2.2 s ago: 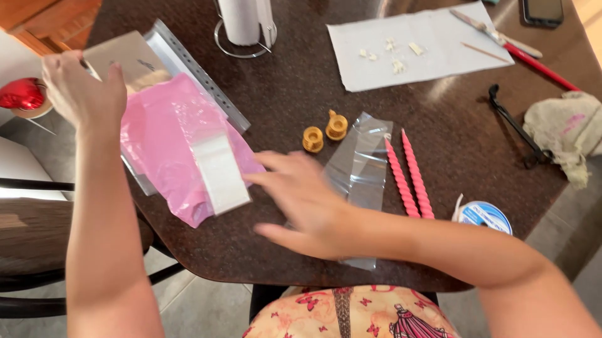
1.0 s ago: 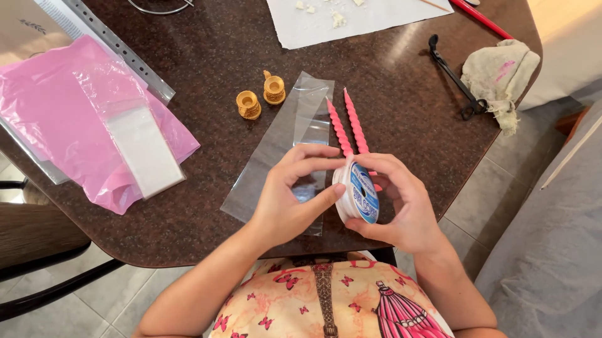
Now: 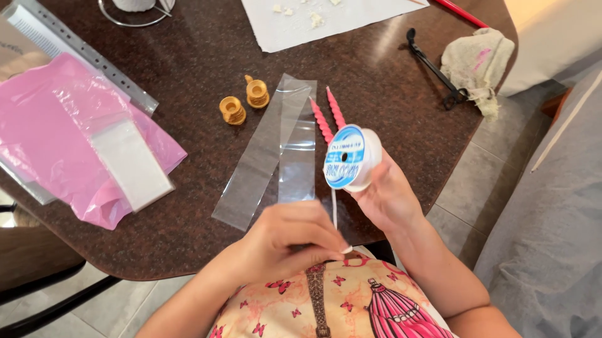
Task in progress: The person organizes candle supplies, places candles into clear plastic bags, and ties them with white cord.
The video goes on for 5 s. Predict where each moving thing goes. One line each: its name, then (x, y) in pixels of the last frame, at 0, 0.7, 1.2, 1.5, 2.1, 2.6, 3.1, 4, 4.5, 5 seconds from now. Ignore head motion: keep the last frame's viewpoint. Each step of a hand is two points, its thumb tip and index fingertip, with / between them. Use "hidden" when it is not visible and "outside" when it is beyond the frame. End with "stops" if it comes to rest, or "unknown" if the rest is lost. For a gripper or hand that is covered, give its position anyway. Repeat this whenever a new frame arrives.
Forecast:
white ribbon spool with blue label: (352, 158) (397, 169) (404, 123) (403, 115) (403, 115) (403, 115) (403, 115) (403, 115) (403, 115) (381, 110)
black wick trimmer: (435, 70) (435, 70) (435, 70) (435, 70) (431, 67) (490, 166) (429, 195) (418, 192) (431, 104) (430, 99)
piece of white ribbon: (334, 207) (294, 191) (333, 190) (318, 163) (313, 168) (322, 172) (345, 183) (346, 193) (311, 167) (250, 170)
left hand: (336, 250)/(343, 250) (192, 171)/(188, 179) (270, 243)/(260, 240) (271, 210)/(267, 205) (377, 150)/(374, 144) (386, 155)/(396, 158) (382, 156)/(399, 145) (378, 160)/(397, 139) (320, 140)/(330, 94) (238, 144)/(228, 112)
right hand: (381, 171)/(352, 136) (397, 201)/(403, 140) (383, 140)/(406, 104) (438, 105)/(450, 97) (445, 100)/(451, 87) (516, 183)/(502, 189) (463, 224)/(439, 225) (447, 224)/(440, 225) (436, 134)/(450, 130) (379, 136)/(375, 112)

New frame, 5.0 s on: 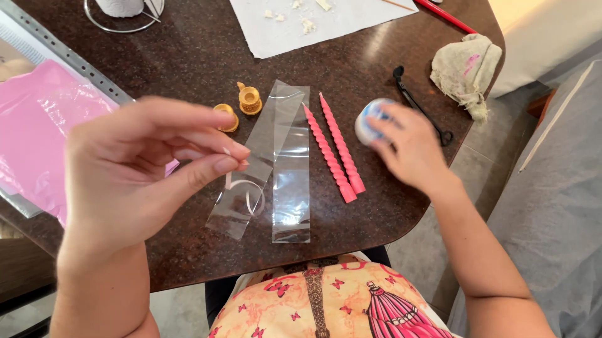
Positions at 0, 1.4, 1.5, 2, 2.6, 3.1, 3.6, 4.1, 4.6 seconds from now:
white ribbon spool with blue label: (378, 121) (389, 98) stops
piece of white ribbon: (249, 184) (351, 155) (353, 163) (322, 197) (320, 189) (343, 249) (318, 165) (303, 165) (310, 168)
pink twisted candle: (329, 156) (329, 156) (329, 156) (329, 156) (329, 156) (331, 149) (337, 175) (319, 181) (316, 186)
pink twisted candle: (341, 146) (341, 146) (341, 146) (341, 146) (350, 139) (338, 126) stops
left hand: (238, 161)/(228, 129) (302, 150)/(296, 137) (300, 165)/(301, 153) (334, 207)/(331, 215) (314, 189)/(314, 198) (339, 239)/(341, 244) (309, 169)/(305, 171) (300, 167)/(300, 168) (301, 171)/(301, 172)
right hand: (375, 144)/(371, 120) (398, 158)/(396, 162) (394, 161)/(395, 167) (348, 147)/(348, 146) (349, 130)/(357, 127) (326, 151)/(336, 138) (337, 182)/(341, 166) (316, 186)/(323, 170) (331, 170)/(329, 157)

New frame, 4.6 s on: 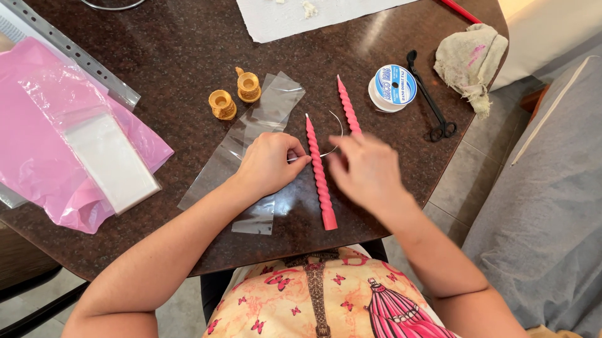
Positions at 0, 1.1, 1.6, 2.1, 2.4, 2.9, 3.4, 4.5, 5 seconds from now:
piece of white ribbon: (310, 157) (319, 151) (326, 140) (326, 148) (324, 149) (321, 150) (318, 155) stops
left hand: (302, 160)/(302, 161) (311, 159)/(311, 151) (307, 131)/(314, 118) (324, 132)/(327, 125) (320, 133)/(324, 130) (320, 144)/(320, 140) (317, 165)/(324, 163) (309, 148)/(316, 143) (295, 148)/(290, 150)
right hand: (333, 159)/(331, 146) (324, 157)/(322, 143) (320, 144)/(317, 146) (313, 151)/(314, 148) (317, 152)/(321, 144) (324, 155)/(327, 147) (326, 149)/(319, 145) (324, 151)/(323, 145) (346, 161)/(347, 162)

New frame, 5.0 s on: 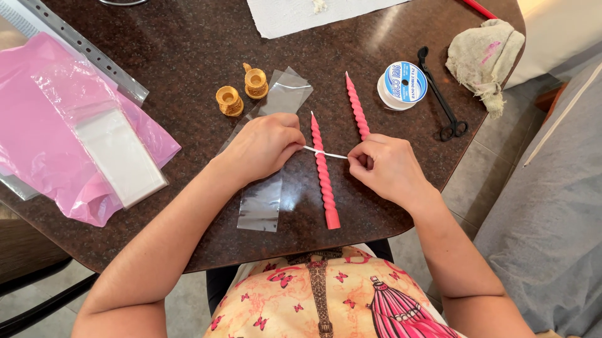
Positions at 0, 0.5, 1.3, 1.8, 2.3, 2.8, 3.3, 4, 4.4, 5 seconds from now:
piece of white ribbon: (322, 152) (320, 151) (321, 151) (321, 150) (332, 153) (327, 143) (320, 141) (317, 144) (315, 141) (323, 143)
left hand: (301, 145)/(295, 147) (296, 146)/(287, 144) (289, 142)/(279, 142) (287, 131)/(279, 135) (318, 130)/(320, 140) (322, 150)/(327, 145) (316, 141)/(322, 141) (305, 143)/(301, 141) (315, 135)/(312, 131) (318, 144)/(319, 144)
right hand: (352, 159)/(354, 160) (358, 157)/(358, 158) (362, 158)/(359, 157) (364, 159)/(366, 162) (356, 160)/(363, 161) (337, 144)/(338, 146) (324, 150)/(321, 142) (327, 147)/(325, 145) stops

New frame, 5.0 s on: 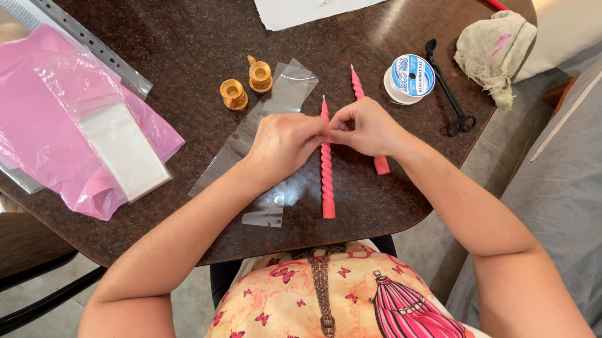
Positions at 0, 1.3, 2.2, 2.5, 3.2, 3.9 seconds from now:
piece of white ribbon: (326, 137) (315, 146) (319, 147) (321, 147) (326, 142) (321, 133)
left hand: (322, 137)/(323, 138) (318, 134)/(321, 130) (319, 137)/(316, 132) (321, 137)/(318, 135) (322, 138)/(316, 130) (321, 136)/(305, 130)

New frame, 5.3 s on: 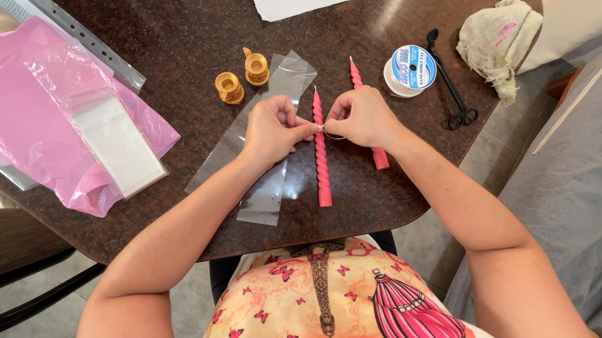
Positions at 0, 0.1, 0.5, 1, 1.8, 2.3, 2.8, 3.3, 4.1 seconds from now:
piece of white ribbon: (321, 128) (320, 129) (319, 129) (319, 130) (332, 125) (336, 128) stops
pink twisted candle: (321, 149) (321, 149) (321, 149) (321, 149) (332, 135) (335, 129) stops
left hand: (315, 130)/(294, 126) (311, 130)/(293, 126) (302, 132)/(289, 129) (295, 112)/(292, 107) (335, 131)/(323, 127) (335, 129)/(327, 124) (345, 137)/(335, 113) (341, 134)/(334, 124) (334, 128)/(329, 125)
right hand: (324, 126)/(330, 124) (325, 127)/(332, 125) (331, 128)/(336, 126) (346, 101)/(342, 101) (330, 97)/(343, 103) (350, 114)/(349, 101) (341, 129)/(347, 119) (338, 131)/(345, 124) (343, 128)/(346, 124)

